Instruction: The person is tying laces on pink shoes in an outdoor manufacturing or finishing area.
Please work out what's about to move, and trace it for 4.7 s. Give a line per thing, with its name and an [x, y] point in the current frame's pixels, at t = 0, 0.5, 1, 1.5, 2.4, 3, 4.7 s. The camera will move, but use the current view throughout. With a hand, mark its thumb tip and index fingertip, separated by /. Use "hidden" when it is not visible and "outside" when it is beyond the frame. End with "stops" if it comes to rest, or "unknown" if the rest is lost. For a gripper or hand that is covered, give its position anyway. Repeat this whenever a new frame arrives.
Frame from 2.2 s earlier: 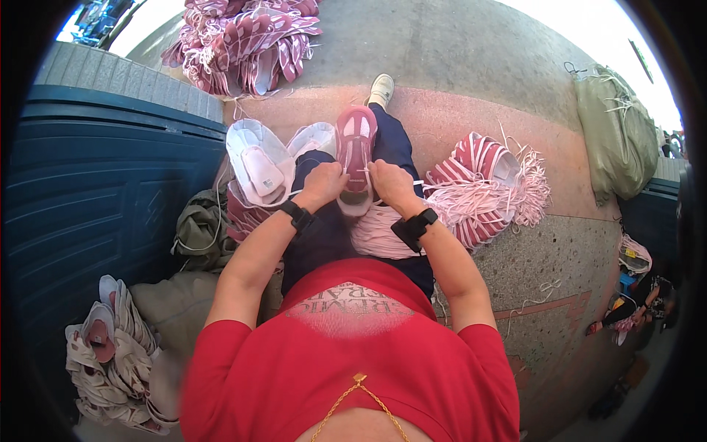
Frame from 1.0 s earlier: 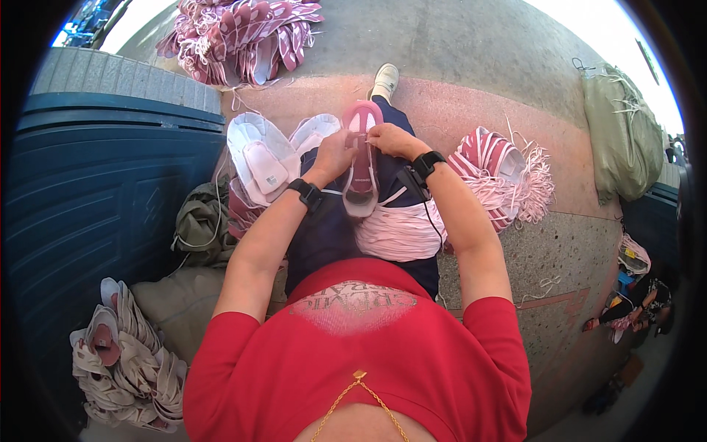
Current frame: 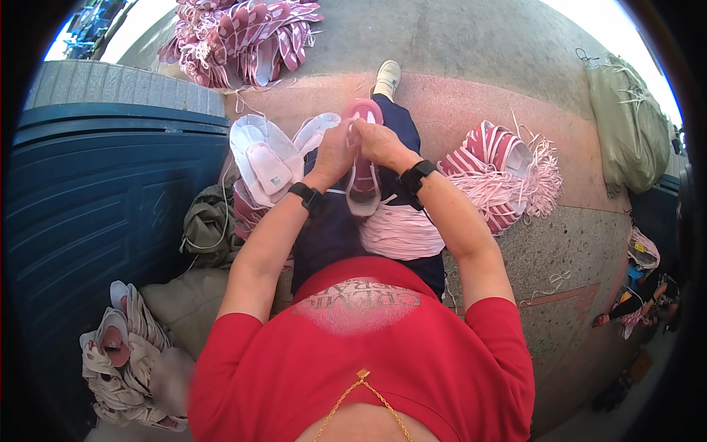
pink and white shoe upper: [363, 158] [362, 157] [369, 180] [367, 170] [364, 156] stops
light pink shoelace: [356, 128] [362, 139] [368, 163] [368, 150] [366, 140] stops
left hand: [356, 140]/[352, 117] [304, 137]/[304, 137] [70, 273]/[71, 270] [147, 136]/[147, 129] [360, 142]/[367, 146] [361, 144]/[368, 147] [365, 172]/[359, 173]
right hand: [361, 139]/[357, 131] [417, 156]/[417, 154] [636, 212]/[634, 212] [621, 145]/[613, 133] [385, 141]/[384, 137] [378, 143]/[379, 140] [373, 169]/[373, 164]

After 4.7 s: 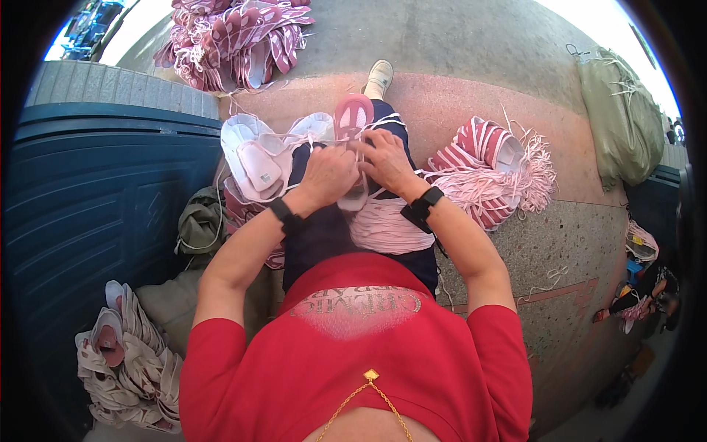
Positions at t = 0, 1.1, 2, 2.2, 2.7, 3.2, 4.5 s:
left hand: [353, 166]/[348, 167] [365, 129]/[363, 130] [336, 141]/[333, 142] [339, 135]/[335, 136] [349, 131]/[339, 130] [342, 143]/[335, 138] [364, 152]/[370, 146]
right hand: [362, 163]/[361, 158] [357, 168]/[367, 176] [349, 131]/[358, 131] [351, 130]/[361, 135] [351, 125]/[361, 131] [348, 143]/[349, 147] [388, 135]/[379, 140]

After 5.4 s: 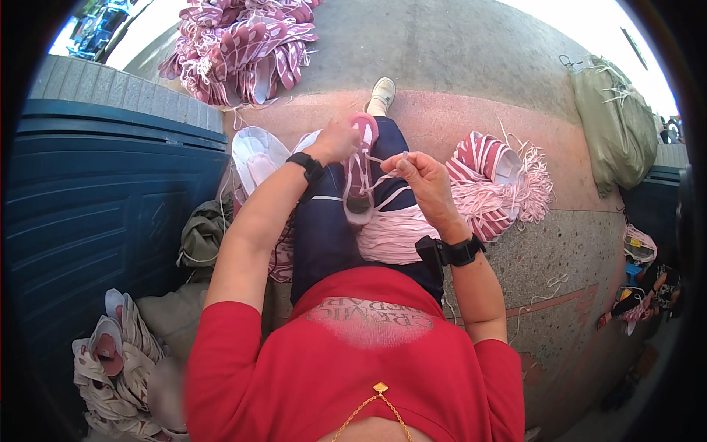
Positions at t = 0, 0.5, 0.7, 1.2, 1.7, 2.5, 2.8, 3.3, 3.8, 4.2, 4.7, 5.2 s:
light pink shoelace: [367, 156] [360, 158] [357, 160] [365, 141] [364, 152] [366, 130] [367, 139] [365, 131] [347, 149] stops
left hand: [355, 146]/[356, 141] [333, 153]/[333, 149] [317, 161]/[316, 160] [339, 144]/[337, 142] [348, 148]/[349, 140] [345, 125]/[350, 123] [351, 128]/[358, 125] [297, 63]/[299, 79] [130, 154]/[136, 158] [339, 146]/[339, 159] [333, 161]/[329, 168] [331, 156]/[328, 158]
right hand: [400, 161]/[390, 164] [435, 153]/[424, 160] [434, 150]/[424, 159] unknown

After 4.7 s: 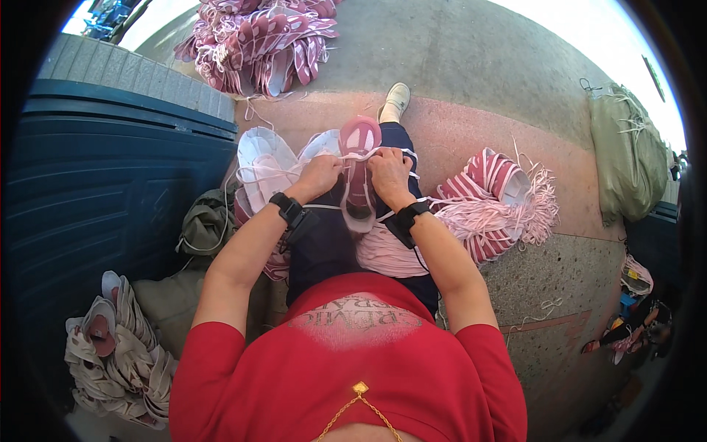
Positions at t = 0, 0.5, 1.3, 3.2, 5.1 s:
pink and white shoe upper: [358, 173] [360, 174] [364, 172] [362, 173] [361, 200]
light pink shoelace: [358, 156] [360, 156] [365, 156] [373, 165] [363, 185]
left hand: [342, 166]/[337, 173] [340, 161]/[337, 162] [358, 173]/[350, 166] [360, 156]/[367, 154] [120, 109]/[121, 120]
right hand: [372, 165]/[373, 164] [373, 167]/[381, 169] [377, 177]/[380, 170] [632, 117]/[622, 114] [670, 174]/[664, 180]

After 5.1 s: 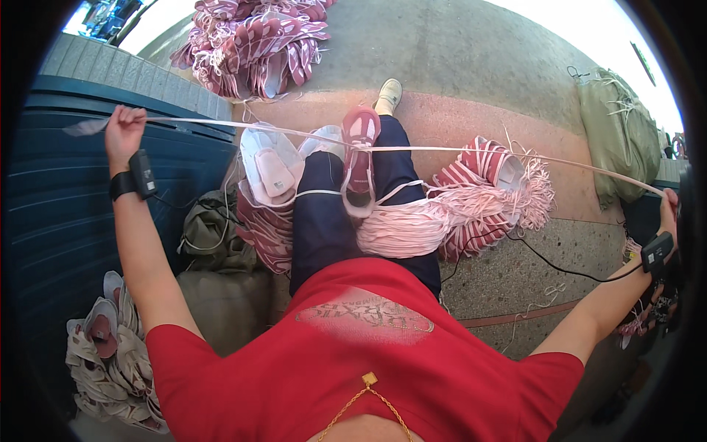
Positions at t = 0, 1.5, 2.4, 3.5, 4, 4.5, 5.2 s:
light pink shoelace: [360, 147] [357, 149] [359, 149] [369, 151] [361, 138] [367, 153] [369, 161]
left hand: [126, 104]/[127, 115] [342, 148]/[338, 150] [352, 154]/[343, 159] [378, 151]/[377, 144] [370, 129]/[370, 123] [353, 150]/[351, 144] [363, 151]/[365, 150]
right hand: [655, 134]/[650, 140] [370, 155]/[377, 154] [364, 166]/[375, 160] [369, 166]/[370, 164] [373, 146]/[371, 143] unknown

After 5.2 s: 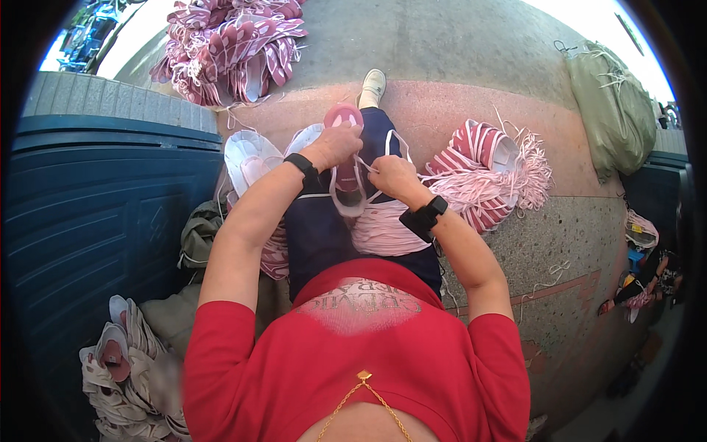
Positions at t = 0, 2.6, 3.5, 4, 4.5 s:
light pink shoelace: [357, 158] [341, 149] [343, 151] stops
left hand: [350, 148]/[351, 146] [235, 82]/[240, 89] [328, 159]/[325, 158] stops

